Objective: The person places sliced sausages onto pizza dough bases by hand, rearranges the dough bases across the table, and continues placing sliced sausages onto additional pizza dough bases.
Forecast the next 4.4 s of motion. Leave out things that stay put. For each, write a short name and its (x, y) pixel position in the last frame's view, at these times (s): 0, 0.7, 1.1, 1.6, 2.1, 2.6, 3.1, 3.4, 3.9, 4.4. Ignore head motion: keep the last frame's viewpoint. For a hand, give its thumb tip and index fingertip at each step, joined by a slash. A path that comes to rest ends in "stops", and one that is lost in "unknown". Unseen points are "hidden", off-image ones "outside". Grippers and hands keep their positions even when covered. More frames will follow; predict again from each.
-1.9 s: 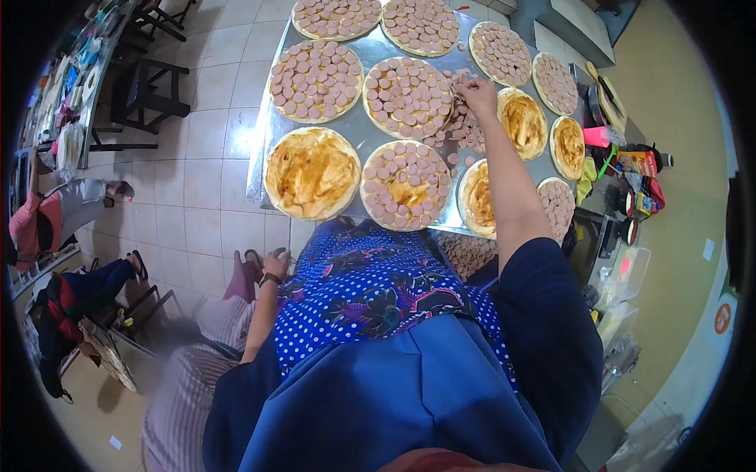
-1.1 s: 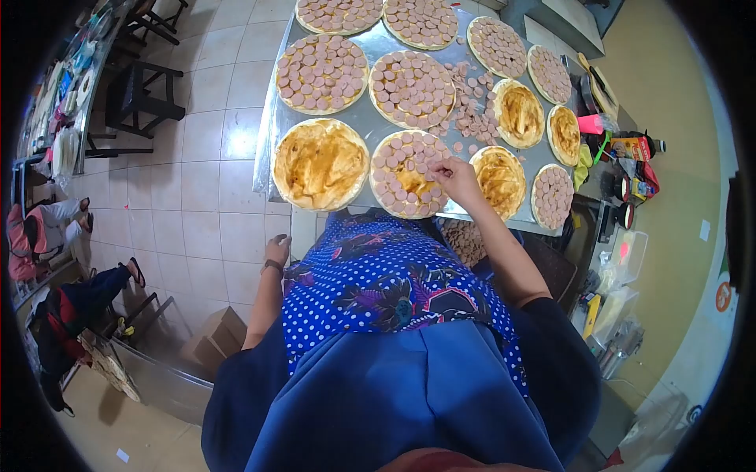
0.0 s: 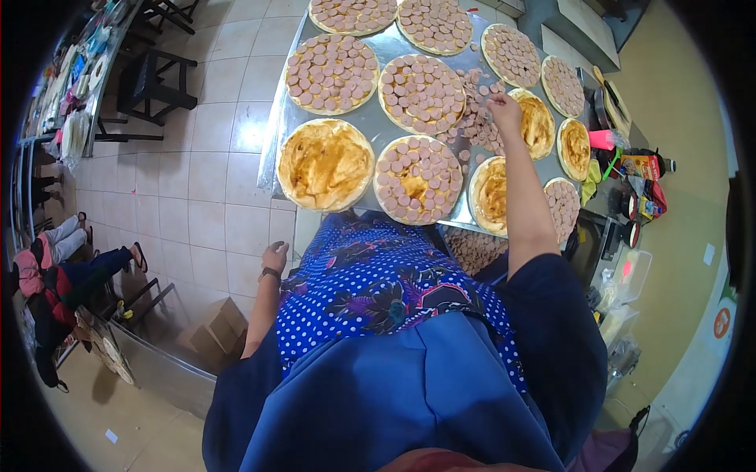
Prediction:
right hand: (488, 103)/(493, 98) (408, 173)/(408, 165) (410, 183)/(409, 178) (486, 127)/(492, 124) (430, 177)/(430, 170) (424, 195)/(426, 189) (442, 174)/(445, 172) (481, 144)/(484, 136) stops

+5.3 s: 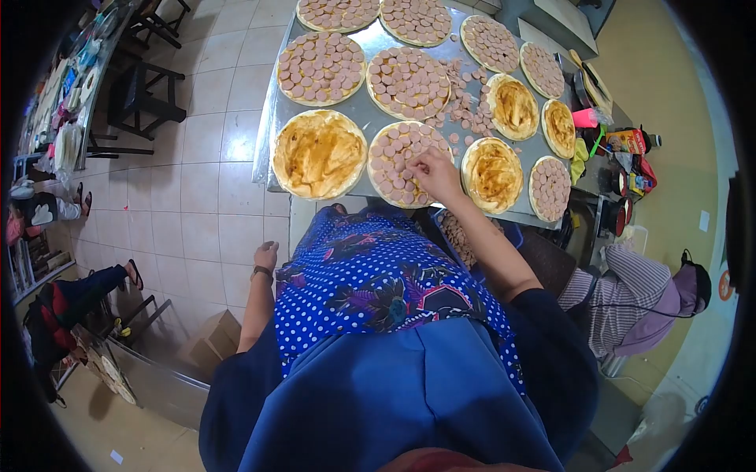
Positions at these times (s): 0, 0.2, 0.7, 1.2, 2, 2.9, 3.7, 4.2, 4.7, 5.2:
right hand: (413, 172)/(413, 166) (420, 178)/(420, 174) (456, 135)/(460, 132) (424, 164)/(427, 165) (429, 175)/(433, 170) (458, 165)/(458, 162) (471, 116)/(473, 114) (475, 128)/(472, 125) (434, 171)/(437, 168) (448, 174)/(449, 169)

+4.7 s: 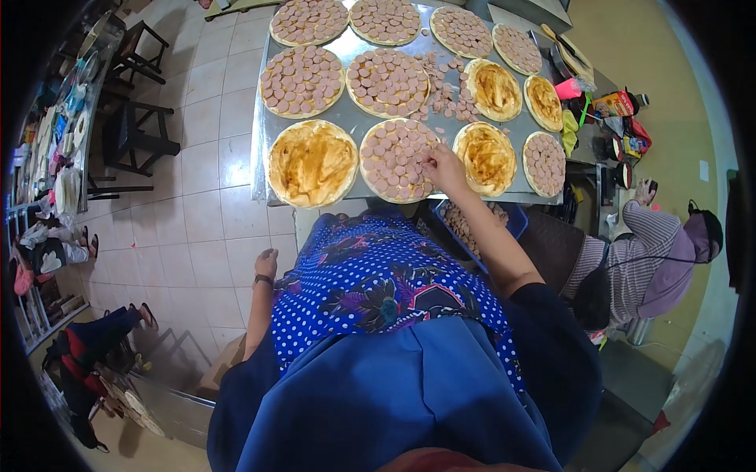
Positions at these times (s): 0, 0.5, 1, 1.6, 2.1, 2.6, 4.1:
left hand: (276, 249)/(273, 248) (274, 259)/(273, 260) (277, 255)/(275, 256) (282, 247)/(279, 246) (295, 245)/(292, 242) (347, 228)/(352, 221) unknown
right hand: (425, 162)/(427, 159) (439, 164)/(439, 159) (436, 176)/(438, 173) (421, 187)/(422, 183) (368, 183)/(373, 151) (460, 167)/(463, 160) (496, 185)/(472, 199)

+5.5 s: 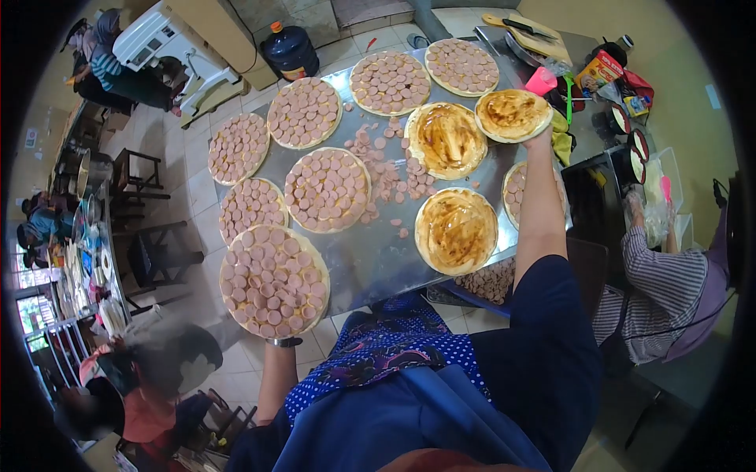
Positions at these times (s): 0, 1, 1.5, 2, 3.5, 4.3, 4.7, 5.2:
pizza base topped with sausage slices: hidden hidden hidden (422, 204) (512, 121) (504, 128) stops
sauced pizza dough base: (513, 116) (379, 278) (368, 271) stops
bunch of loose sausage slices: (389, 169) (389, 169) (389, 169) (389, 169) (389, 169) (389, 169) (389, 169) (380, 183)
right hand: (544, 106)/(525, 97) (426, 258)/(387, 249) (430, 267)/(414, 268) (514, 203)/(470, 205) (541, 109)/(531, 117) (481, 147)/(489, 148) (352, 113)/(346, 108) (334, 144)/(319, 139)

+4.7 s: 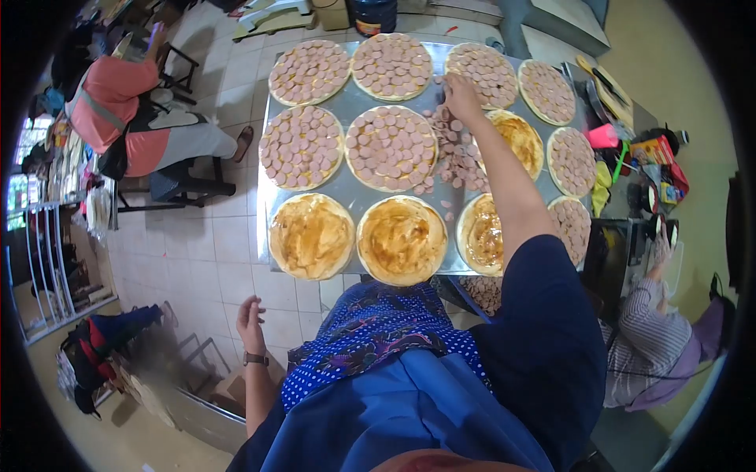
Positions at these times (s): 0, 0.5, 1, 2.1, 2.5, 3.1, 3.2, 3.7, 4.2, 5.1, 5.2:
bunch of loose sausage slices: (456, 153) (443, 165) (440, 173) (438, 178) (439, 181) (447, 190) (449, 189) (449, 189) (446, 191) (457, 182) (457, 182)
left hand: (255, 304)/(257, 298) (288, 341)/(287, 338) (287, 325)/(288, 321) (289, 318)/(290, 314) (288, 313)/(290, 309) (289, 307)/(290, 303) (289, 306)/(289, 302) (290, 308)/(290, 305) (291, 307)/(292, 303) (269, 317)/(270, 312) (272, 317)/(273, 312)
right hand: (448, 87)/(444, 80) (422, 107)/(410, 97) (449, 168)/(443, 157) (448, 164)/(448, 159) (445, 155)/(442, 149) (456, 168)/(455, 163) (468, 154)/(463, 145) (456, 153)/(458, 144) (458, 188)/(458, 177) (530, 179)/(530, 178) (533, 176)/(535, 173)

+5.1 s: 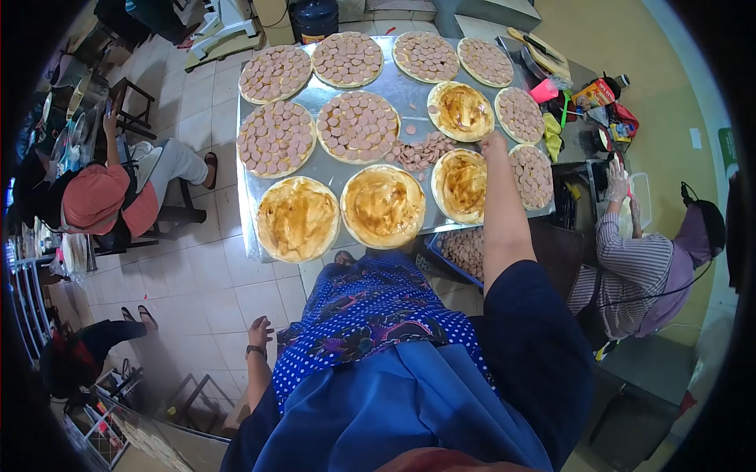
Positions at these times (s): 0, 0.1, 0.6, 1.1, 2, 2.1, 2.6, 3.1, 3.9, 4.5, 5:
left hand: (266, 318)/(266, 315) (269, 317)/(269, 314) (288, 305)/(287, 302) (290, 316)/(289, 314) (291, 315)/(292, 312) (292, 313)/(292, 311) (294, 311)/(294, 309) (298, 313)/(297, 311) (306, 317)/(306, 315) stops
right hand: (485, 135)/(485, 135) (488, 133)/(488, 130) (474, 127)/(465, 131) (479, 118)/(458, 122) (438, 141)/(437, 139) (429, 146)/(424, 137) (483, 142)/(483, 139) (435, 114)/(433, 110) (432, 106)/(431, 102) (435, 84)/(438, 83) (445, 93)/(438, 90)

